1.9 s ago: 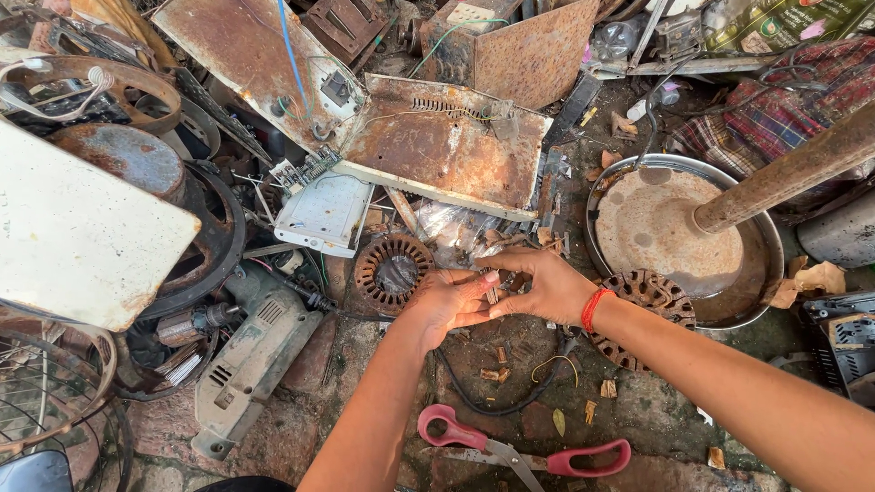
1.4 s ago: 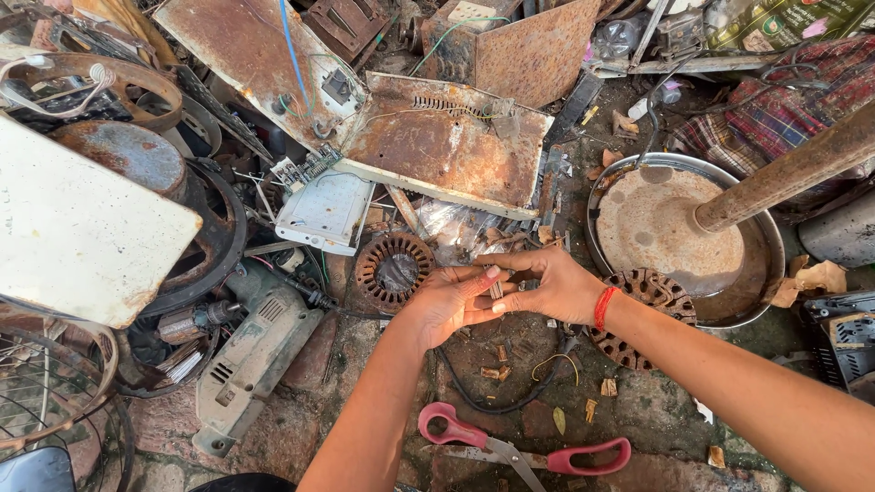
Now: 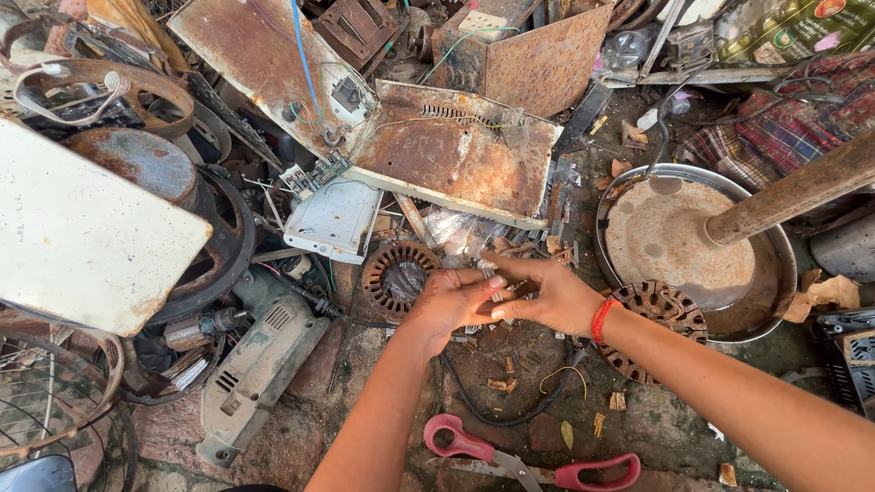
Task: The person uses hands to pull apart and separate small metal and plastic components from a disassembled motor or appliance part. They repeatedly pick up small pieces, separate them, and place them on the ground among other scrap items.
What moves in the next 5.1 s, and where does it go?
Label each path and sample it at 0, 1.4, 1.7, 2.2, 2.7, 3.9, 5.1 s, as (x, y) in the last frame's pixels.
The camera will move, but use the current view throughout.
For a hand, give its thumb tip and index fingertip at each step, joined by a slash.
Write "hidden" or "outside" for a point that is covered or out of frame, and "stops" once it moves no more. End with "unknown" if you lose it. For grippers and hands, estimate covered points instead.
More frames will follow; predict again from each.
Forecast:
bundle of small metal strips: (498, 288) (464, 286) (484, 278) (504, 272) (482, 275) (474, 275) (471, 275)
left hand: (495, 279)/(502, 285) (464, 272)/(466, 278) (483, 271)/(489, 277) (504, 262)/(505, 266) (484, 269)/(470, 270) (473, 261)/(464, 263) (470, 265)/(469, 265)
right hand: (499, 317)/(488, 256) (496, 274)/(500, 269) (497, 283)/(495, 276) (561, 241)/(553, 237) (549, 330)/(541, 292) (551, 293)/(541, 294) (580, 253)/(595, 245)

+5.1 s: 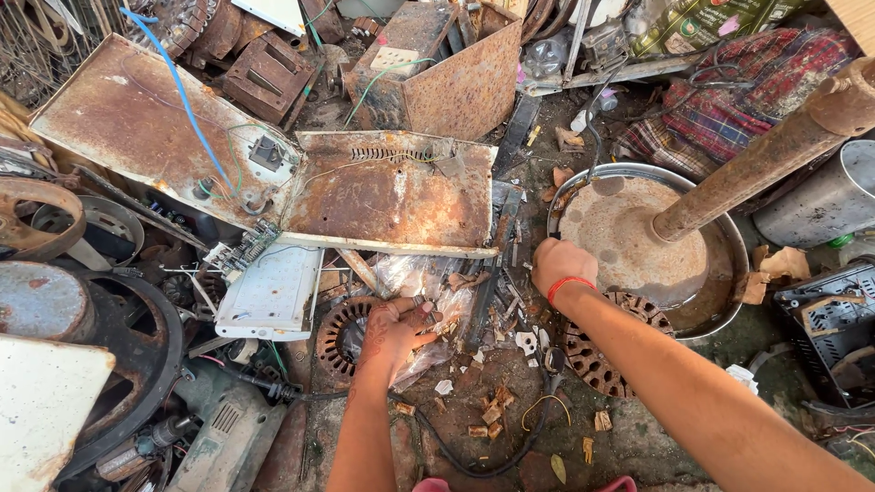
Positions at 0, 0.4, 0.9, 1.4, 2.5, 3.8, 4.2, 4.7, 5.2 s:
bundle of small metal strips: (432, 316) (434, 315) (463, 314) (463, 320) (482, 321) (434, 319) stops
left hand: (429, 307)/(428, 305) (430, 304)/(429, 304) (466, 311)/(473, 315) (461, 311)/(469, 317) (478, 318)/(487, 315) (431, 310)/(431, 308) (434, 311)/(428, 307) (435, 316)/(429, 310) (436, 320)/(443, 318)
right hand: (539, 270)/(551, 259) (516, 281)/(520, 276) (471, 307)/(474, 307) (475, 322)/(465, 310) (494, 359)/(460, 296) (514, 316)/(504, 308) (506, 304)/(504, 297) (442, 310)/(435, 306) (438, 311)/(433, 305)

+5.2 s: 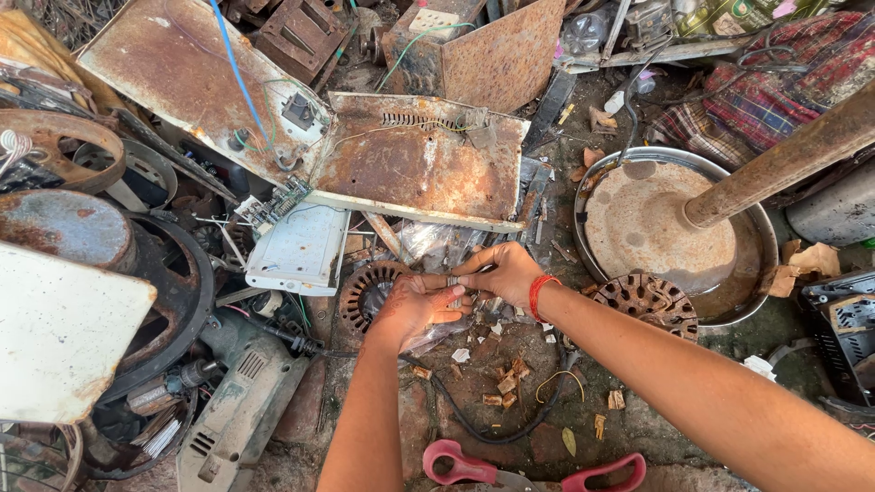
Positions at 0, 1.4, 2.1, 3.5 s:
right hand: (462, 281)/(457, 275) (515, 307)/(525, 300) (471, 287)/(464, 280) (562, 224)/(560, 222)

